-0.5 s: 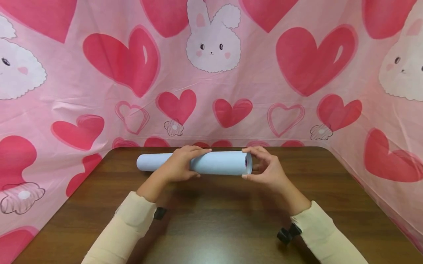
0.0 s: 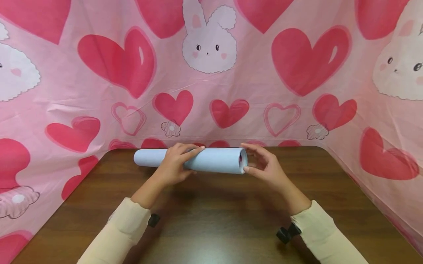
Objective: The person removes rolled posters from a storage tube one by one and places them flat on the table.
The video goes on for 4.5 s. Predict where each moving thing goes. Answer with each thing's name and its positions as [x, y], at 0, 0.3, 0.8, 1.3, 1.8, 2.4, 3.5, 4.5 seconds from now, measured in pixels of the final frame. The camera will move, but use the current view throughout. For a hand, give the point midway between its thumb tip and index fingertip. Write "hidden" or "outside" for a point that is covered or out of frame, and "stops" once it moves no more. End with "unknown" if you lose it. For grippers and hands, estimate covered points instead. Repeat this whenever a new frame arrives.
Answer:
light blue storage tube: [192, 160] [191, 159] [190, 160] [186, 162] [182, 163] [178, 163] [173, 165] [163, 166]
left hand: [200, 162] [199, 161] [199, 163] [197, 165] [194, 166] [191, 166] [187, 168] [180, 169]
right hand: [242, 158] [242, 156] [242, 158] [243, 158] [245, 158] [247, 160] [255, 165] [269, 164]

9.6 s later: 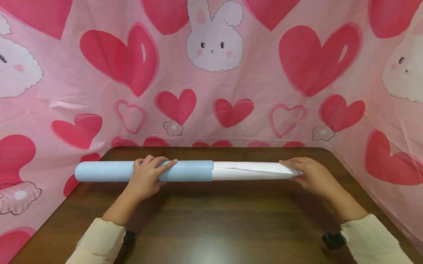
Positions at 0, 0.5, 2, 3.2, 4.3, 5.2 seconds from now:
light blue storage tube: [145, 172] [144, 178] [137, 180] [119, 184] [101, 180] [100, 182]
racing driver poster with white back: [254, 171] [257, 172] [264, 171] [270, 169] [265, 172] [258, 172]
left hand: [169, 173] [165, 174] [157, 174] [144, 169] [128, 164] [132, 159]
right hand: [289, 172] [297, 172] [317, 173] [323, 179] [313, 179] [308, 180]

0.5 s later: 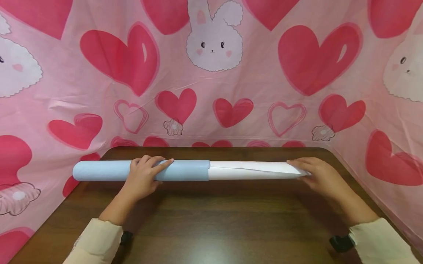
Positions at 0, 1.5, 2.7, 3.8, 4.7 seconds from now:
light blue storage tube: [142, 171] [135, 174] [118, 180] [101, 177] [99, 179]
racing driver poster with white back: [256, 171] [263, 170] [270, 169] [264, 171] [258, 171]
left hand: [165, 173] [157, 173] [144, 167] [128, 163] [132, 158]
right hand: [297, 172] [316, 172] [323, 178] [312, 178] [308, 179]

